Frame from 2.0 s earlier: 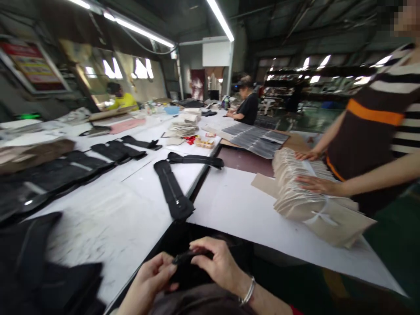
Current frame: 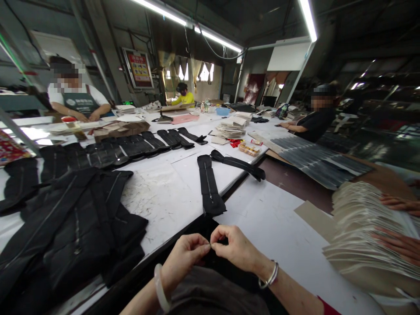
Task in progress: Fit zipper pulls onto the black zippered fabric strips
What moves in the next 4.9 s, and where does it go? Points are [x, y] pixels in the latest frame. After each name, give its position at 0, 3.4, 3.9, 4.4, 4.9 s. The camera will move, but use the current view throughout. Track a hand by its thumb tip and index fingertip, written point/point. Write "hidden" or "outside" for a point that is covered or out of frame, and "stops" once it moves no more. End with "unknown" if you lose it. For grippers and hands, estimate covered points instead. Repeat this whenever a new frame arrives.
black zippered fabric strip: [211, 255] hidden hidden [214, 276] [229, 278]

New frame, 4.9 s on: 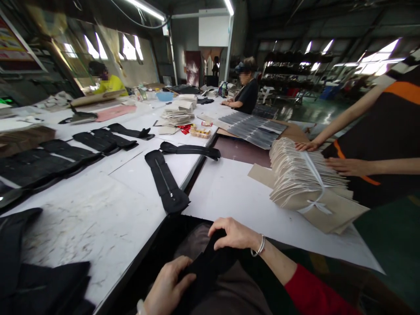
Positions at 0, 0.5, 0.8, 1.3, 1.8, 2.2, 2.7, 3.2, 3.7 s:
black zippered fabric strip: [205, 265] [209, 265] [208, 266] [207, 260] [205, 258] [202, 255] [202, 248] [204, 242] [201, 240]
left hand: [193, 273]/[196, 278] [201, 265]/[204, 270] [200, 266]/[204, 268] [202, 249]/[205, 258] [195, 247]/[195, 255] [196, 247]/[195, 247] [201, 237]/[195, 234] [205, 226]/[199, 232] [197, 222]/[193, 230]
right hand: [213, 247]/[208, 238] [210, 244]/[211, 242] [210, 240]/[213, 243] [205, 242]/[206, 242] [210, 234]/[204, 235] [208, 229]/[203, 237] [203, 224]/[202, 229] [202, 223]/[200, 227] [194, 224]/[194, 223]

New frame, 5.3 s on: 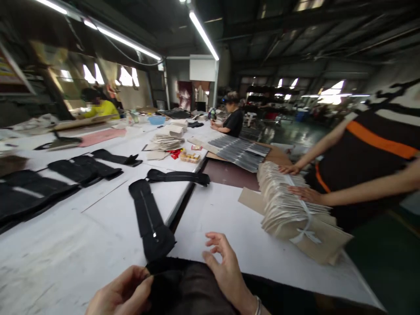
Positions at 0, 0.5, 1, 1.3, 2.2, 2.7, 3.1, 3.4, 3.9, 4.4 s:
black zippered fabric strip: hidden hidden [180, 275] [174, 273] [161, 277] [135, 293] [131, 296] [141, 308] outside [137, 314]
right hand: [209, 249]/[209, 236] [302, 221]/[310, 218] [231, 242]/[224, 228] [198, 278]/[202, 244] [177, 249]/[174, 265] [145, 295]/[161, 234] [151, 293]/[154, 299] [154, 306]/[159, 311] [152, 305]/[150, 314] [140, 290]/[150, 310]

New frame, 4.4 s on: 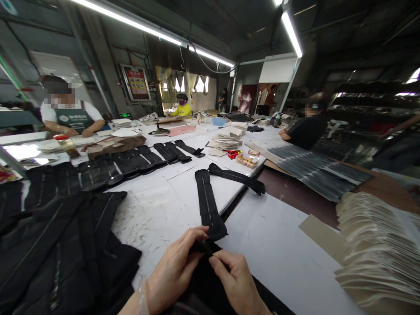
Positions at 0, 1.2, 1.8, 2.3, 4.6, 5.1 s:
black zippered fabric strip: [207, 273] [195, 273] [194, 275] [193, 274] [213, 291] [125, 235]
left hand: [196, 253]/[207, 241] [204, 257]/[197, 255] [198, 258]/[193, 261] [195, 261]/[192, 264] unknown
right hand: [210, 256]/[212, 276] [212, 269]/[199, 256] [207, 248]/[201, 256] [204, 256]/[199, 259] [220, 285]/[215, 250] [184, 309]/[180, 290]

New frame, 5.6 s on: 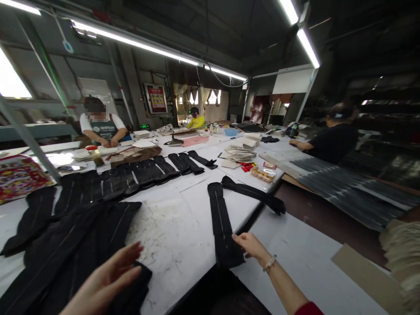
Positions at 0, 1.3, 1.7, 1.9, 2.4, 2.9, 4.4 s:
black zippered fabric strip: [222, 224] hidden outside outside outside outside outside
black zippered fabric strip: [255, 193] [254, 198] [250, 202] stops
right hand: [231, 235]/[237, 242] [227, 204]/[224, 200] [211, 291]/[208, 269] [215, 291]/[217, 290] [214, 297]/[217, 303] [217, 295]/[210, 294] [224, 298]/[221, 300]

